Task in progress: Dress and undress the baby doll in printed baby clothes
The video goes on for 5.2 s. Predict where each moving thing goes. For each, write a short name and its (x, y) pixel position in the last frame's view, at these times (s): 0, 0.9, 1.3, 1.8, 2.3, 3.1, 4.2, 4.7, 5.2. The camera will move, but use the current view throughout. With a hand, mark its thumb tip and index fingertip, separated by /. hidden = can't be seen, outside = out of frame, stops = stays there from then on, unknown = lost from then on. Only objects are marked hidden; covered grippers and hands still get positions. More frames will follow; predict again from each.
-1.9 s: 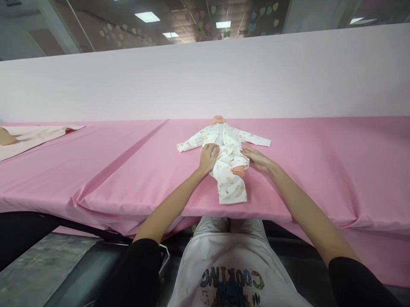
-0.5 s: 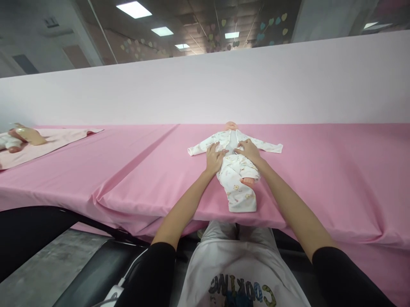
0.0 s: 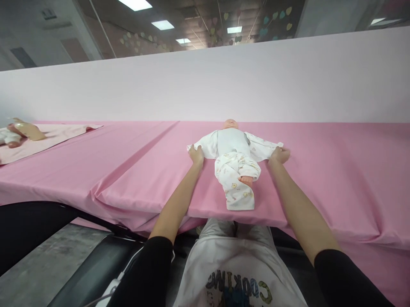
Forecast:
printed baby pants: (236, 176) (237, 177) (238, 176) (237, 175) (237, 176) (238, 169) (234, 170) stops
right hand: (278, 148)/(278, 146) (243, 161)/(242, 164) (241, 159)/(241, 159) (239, 152)/(245, 151) (242, 159)/(244, 160) (249, 141)/(255, 147) (245, 141)/(248, 143) stops

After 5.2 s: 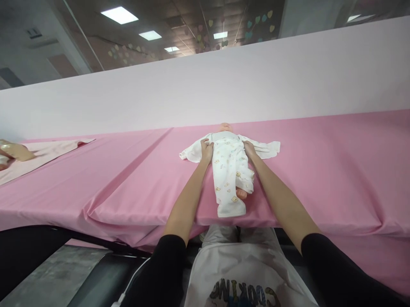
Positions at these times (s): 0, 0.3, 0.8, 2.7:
left hand: (213, 144)/(209, 140) (214, 140)/(209, 136) (217, 142)/(216, 145) unknown
right hand: (240, 140)/(243, 146) (242, 138)/(246, 145) (239, 140)/(244, 144) (242, 153)/(241, 144)

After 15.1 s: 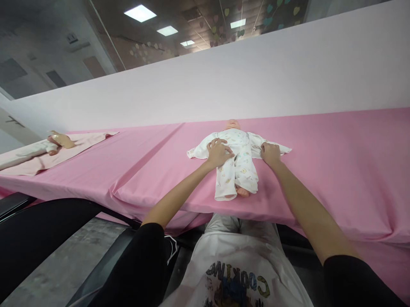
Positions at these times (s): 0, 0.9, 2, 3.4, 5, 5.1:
left hand: (235, 155)/(232, 155) (215, 157)/(214, 149) (200, 152)/(193, 148) (237, 151)/(236, 153) (239, 155)/(240, 153) (239, 155)/(241, 154)
right hand: (264, 149)/(262, 149) (264, 148)/(262, 148) (242, 132)/(241, 125) (224, 134)/(225, 135) unknown

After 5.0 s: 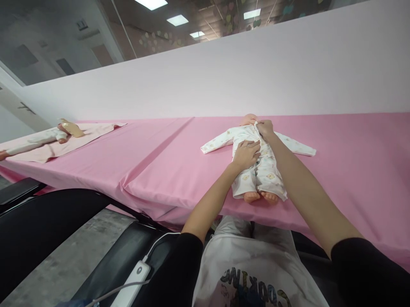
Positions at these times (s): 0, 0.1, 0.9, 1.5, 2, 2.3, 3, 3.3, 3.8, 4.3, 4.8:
left hand: (260, 154)/(260, 152) (260, 154)/(261, 152) (260, 153)/(261, 151) (261, 149)/(258, 149) (251, 128)/(254, 127) (247, 129)/(250, 127) (250, 127)/(250, 128) (249, 128)/(249, 128) (251, 127)/(250, 126) (249, 127)/(247, 128) (248, 128)/(247, 128)

